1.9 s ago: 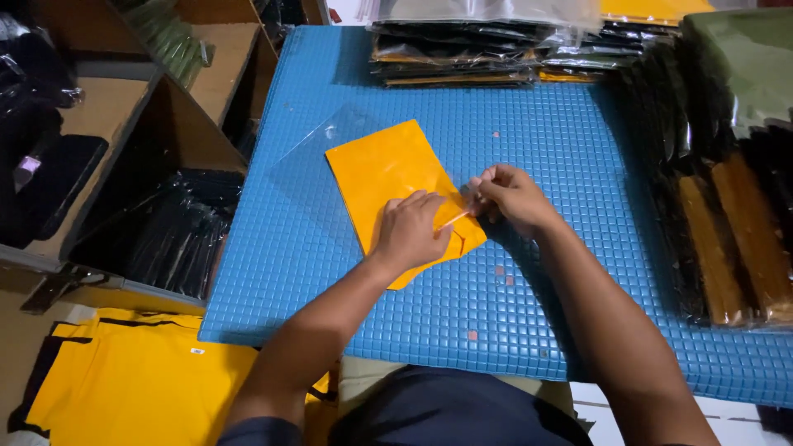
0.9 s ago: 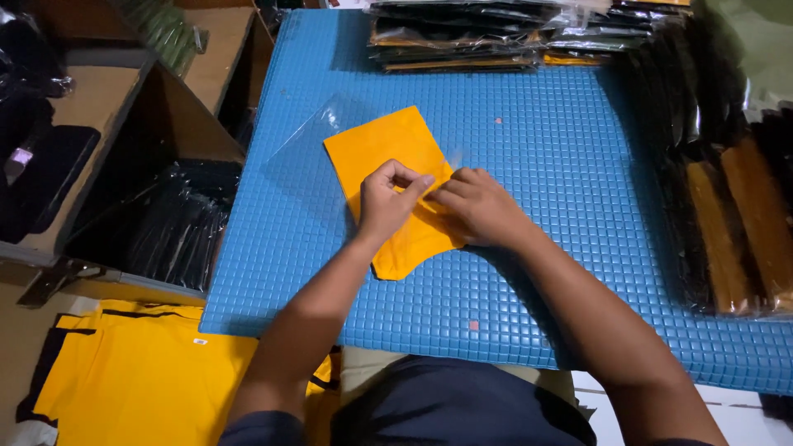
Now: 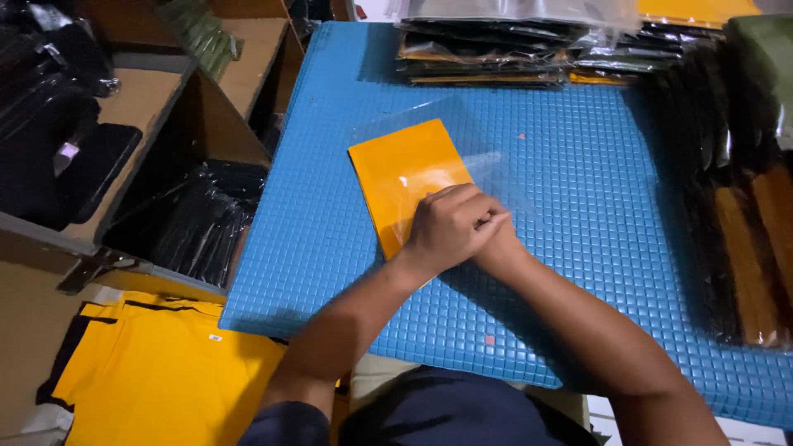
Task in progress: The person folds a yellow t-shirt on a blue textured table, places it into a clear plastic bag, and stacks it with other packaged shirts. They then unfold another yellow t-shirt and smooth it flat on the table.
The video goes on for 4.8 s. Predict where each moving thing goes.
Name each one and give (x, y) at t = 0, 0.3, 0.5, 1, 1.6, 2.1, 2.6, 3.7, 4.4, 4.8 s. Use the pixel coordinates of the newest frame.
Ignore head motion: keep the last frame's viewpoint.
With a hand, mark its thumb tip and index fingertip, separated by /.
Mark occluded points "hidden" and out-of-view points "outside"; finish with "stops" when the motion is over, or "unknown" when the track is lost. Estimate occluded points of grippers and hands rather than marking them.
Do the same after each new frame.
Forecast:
clear plastic bag: (444, 180) (439, 180) (429, 168) (437, 169) (465, 203) (463, 209) (469, 248) (470, 237) (413, 185) (393, 177)
left hand: (503, 210)/(497, 214) (530, 240)/(521, 243) (489, 218)/(478, 211) (461, 232)/(456, 230) (510, 315)/(486, 300) (319, 138)/(337, 145) (327, 141)/(368, 151) (355, 142)/(342, 157) (339, 140)/(331, 125) (457, 224)/(471, 174)
right hand: (424, 212)/(439, 201) (416, 202)/(415, 171) (408, 211)/(405, 151) (427, 190)/(414, 145) (404, 202)/(413, 182) (406, 196)/(399, 162) (407, 204)/(365, 196) (402, 213)/(399, 165) (399, 219)/(390, 152) (396, 236)/(388, 197)

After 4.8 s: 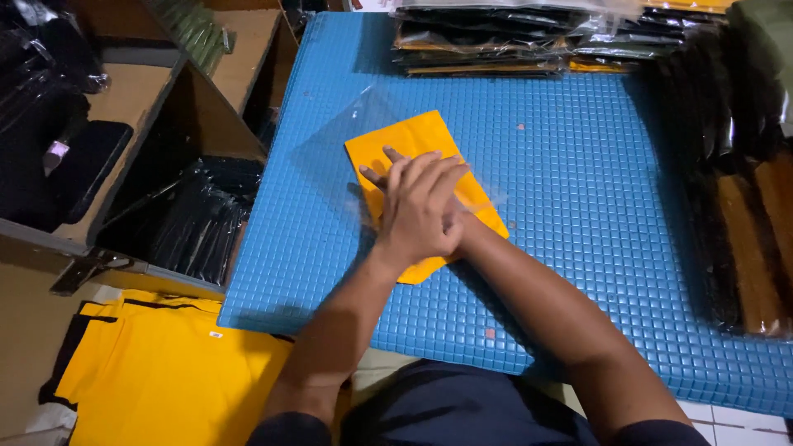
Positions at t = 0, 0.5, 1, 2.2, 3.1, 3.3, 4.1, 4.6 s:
yellow t-shirt: (420, 193) (420, 193) (420, 204) (524, 228) (510, 243) (507, 243) (510, 219) (510, 221)
clear plastic bag: (390, 171) (339, 125) (334, 130) (364, 141) stops
left hand: (456, 218)/(470, 167) (358, 145)/(367, 134) (344, 143)/(363, 155) (520, 240)/(507, 193) (496, 166)/(485, 176) (480, 165)/(478, 173) (449, 150)/(445, 156) (447, 160)/(444, 159)
right hand: (395, 230)/(386, 191) (444, 196)/(474, 164) (434, 207)/(460, 182) (550, 236)/(531, 184) (494, 255)/(478, 225) (526, 275)/(506, 225) (536, 272)/(538, 257) (517, 288)/(524, 266)

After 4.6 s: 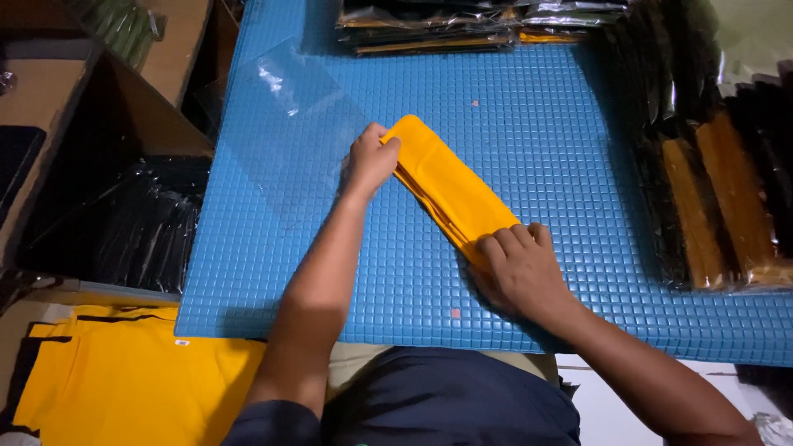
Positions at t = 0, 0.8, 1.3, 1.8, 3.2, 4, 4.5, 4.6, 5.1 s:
yellow t-shirt: (456, 201) (477, 191) (475, 196) (474, 201) (466, 216) (452, 228) (459, 242) (462, 244) (468, 213)
left hand: (394, 142)/(393, 141) (396, 164)/(420, 156) (395, 168)/(406, 153) (384, 178)/(413, 143) (413, 147)/(397, 146) (406, 145)/(391, 146) (416, 152)/(401, 153) (413, 148)/(402, 152) (361, 170)/(352, 148)
right hand: (474, 266)/(480, 243) (498, 228)/(497, 220) (435, 212)/(437, 181) (447, 215)/(444, 182) (461, 193)/(447, 186) (454, 232)/(413, 192) (435, 236)/(404, 184) (438, 237)/(405, 184) (456, 204)/(441, 147)

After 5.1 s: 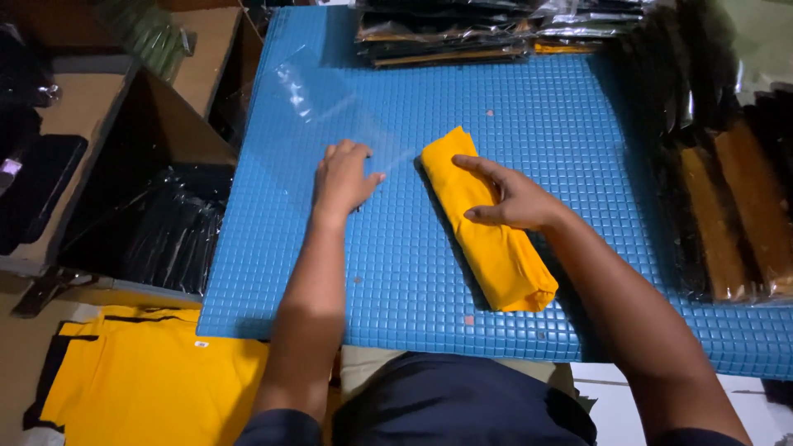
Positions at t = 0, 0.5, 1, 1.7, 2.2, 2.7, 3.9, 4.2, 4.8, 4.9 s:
yellow t-shirt: (486, 223) (487, 223) (480, 217) (479, 217) (479, 217) (481, 219) (450, 244) (451, 230) (454, 230) (463, 231)
clear plastic bag: (325, 130) (323, 131) (324, 133) (350, 133) (348, 133) (347, 131) (342, 127) stops
left hand: (380, 179)/(372, 158) (405, 172)/(370, 140) (372, 144)/(370, 149) (368, 183)/(386, 160) (381, 169)/(374, 153) (364, 195)/(376, 169) (359, 182)/(371, 158) (341, 182)/(365, 145) (343, 161)/(375, 142) (348, 164)/(378, 147)
right hand: (473, 214)/(459, 157) (476, 213)/(462, 159) (470, 208)/(467, 151) (471, 210)/(465, 153) (471, 208)/(464, 152) (471, 210)/(465, 155) (439, 237)/(399, 192) (441, 220)/(401, 181) (439, 222)/(401, 182) (445, 221)/(404, 181)

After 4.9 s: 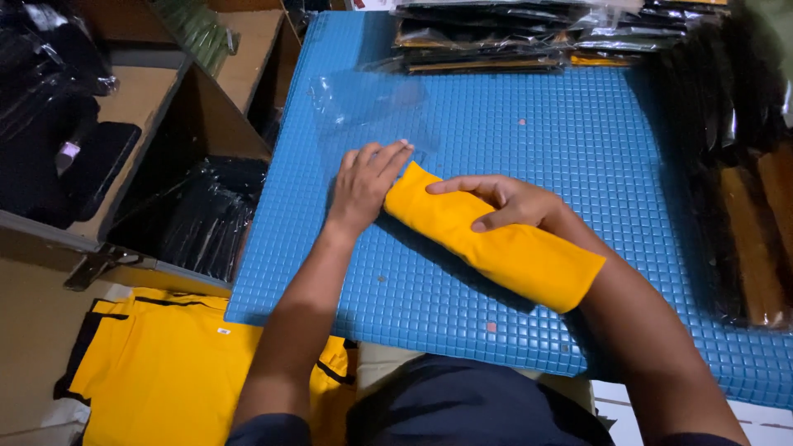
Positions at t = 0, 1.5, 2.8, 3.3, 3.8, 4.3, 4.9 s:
yellow t-shirt: (489, 237) (425, 207) (433, 215) (441, 197) (438, 200) (450, 187) (449, 180)
clear plastic bag: (374, 126) (379, 136) (386, 153) (400, 147) (411, 158) stops
left hand: (379, 165)/(409, 150) (400, 176)/(424, 158) (430, 197)/(421, 206) (412, 182)/(396, 180) (400, 178)/(398, 180) (399, 189)/(390, 177) (401, 196)/(387, 182)
right hand: (473, 226)/(433, 185) (416, 208)/(415, 168) (433, 226)/(415, 198) (445, 194)/(434, 157) (443, 197)/(432, 161) (453, 183)/(447, 151) (465, 202)/(443, 163)

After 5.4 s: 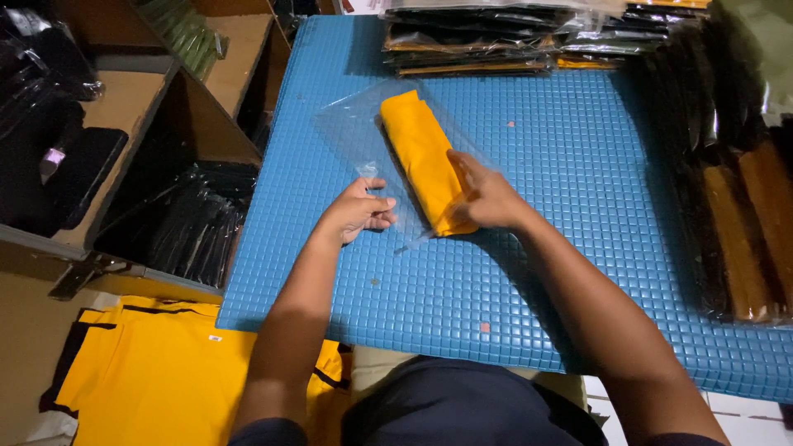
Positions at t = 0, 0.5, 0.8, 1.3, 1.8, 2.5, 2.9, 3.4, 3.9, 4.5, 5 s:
yellow t-shirt: (428, 164) (430, 161) (432, 174) (431, 152) (431, 151) (435, 146) (431, 160) (427, 158) (428, 161) (448, 182) (463, 197)
clear plastic bag: (404, 161) (413, 169) (419, 175) (423, 172) (424, 172) (423, 168) (422, 166) (421, 164) (420, 162) (435, 186) (456, 200)
left hand: (394, 202)/(382, 186) (405, 221)/(399, 195) (406, 215)/(401, 200) (406, 214)/(398, 196) (404, 215)/(398, 197) (385, 174)/(387, 183) (365, 172)/(374, 180) (369, 176)/(374, 183) (370, 173)/(374, 180) (391, 184)/(396, 186) (397, 186)/(400, 197)
right hand: (451, 212)/(445, 157) (461, 203)/(463, 167) (461, 222)/(453, 181) (457, 188)/(473, 166) (461, 196)/(473, 182) (446, 195)/(442, 187) (436, 237)/(418, 213) (440, 183)/(472, 159) (418, 231)/(402, 193) (438, 276)/(410, 219) (432, 220)/(432, 174)

